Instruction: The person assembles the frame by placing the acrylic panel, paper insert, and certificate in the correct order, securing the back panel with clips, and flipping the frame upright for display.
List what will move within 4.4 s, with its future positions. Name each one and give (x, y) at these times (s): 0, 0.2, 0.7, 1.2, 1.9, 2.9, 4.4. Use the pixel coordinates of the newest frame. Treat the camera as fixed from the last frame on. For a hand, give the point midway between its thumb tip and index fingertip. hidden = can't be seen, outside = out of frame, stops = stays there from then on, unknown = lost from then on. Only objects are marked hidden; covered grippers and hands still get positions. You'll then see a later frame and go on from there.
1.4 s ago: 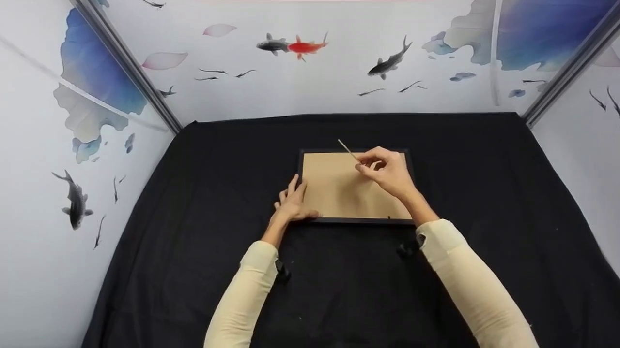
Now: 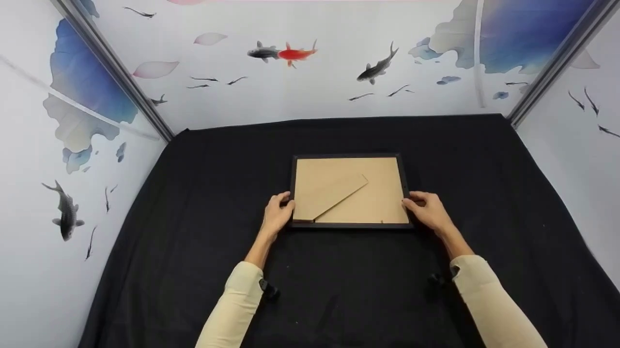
black picture frame with brown backing and stand: (350, 190) (351, 196) (351, 208) stops
left hand: (297, 199) (297, 204) (295, 216) (304, 199) (324, 181) (326, 186) (297, 205)
right hand: (410, 197) (412, 204) (414, 215) (412, 215) (412, 215) (413, 216) (339, 220)

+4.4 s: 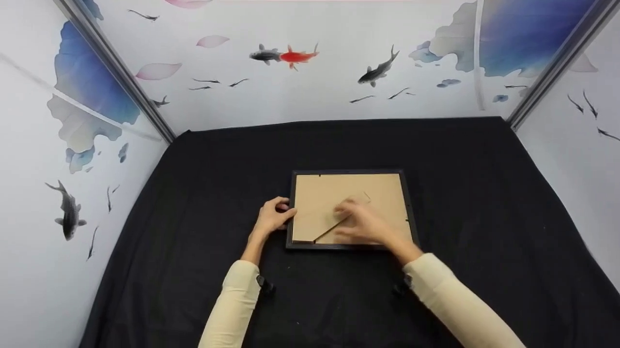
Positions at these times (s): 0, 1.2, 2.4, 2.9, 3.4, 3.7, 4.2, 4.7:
black picture frame with brown backing and stand: (351, 209) (350, 210) (363, 203) (364, 204) (351, 186) (335, 170) (337, 176) (345, 185)
left hand: (298, 206) (298, 208) (306, 198) (307, 200) (301, 173) (292, 159) (285, 163) (286, 179)
right hand: (340, 221) (333, 198) (385, 156) (384, 158) (409, 142) (421, 143) (424, 153) (410, 185)

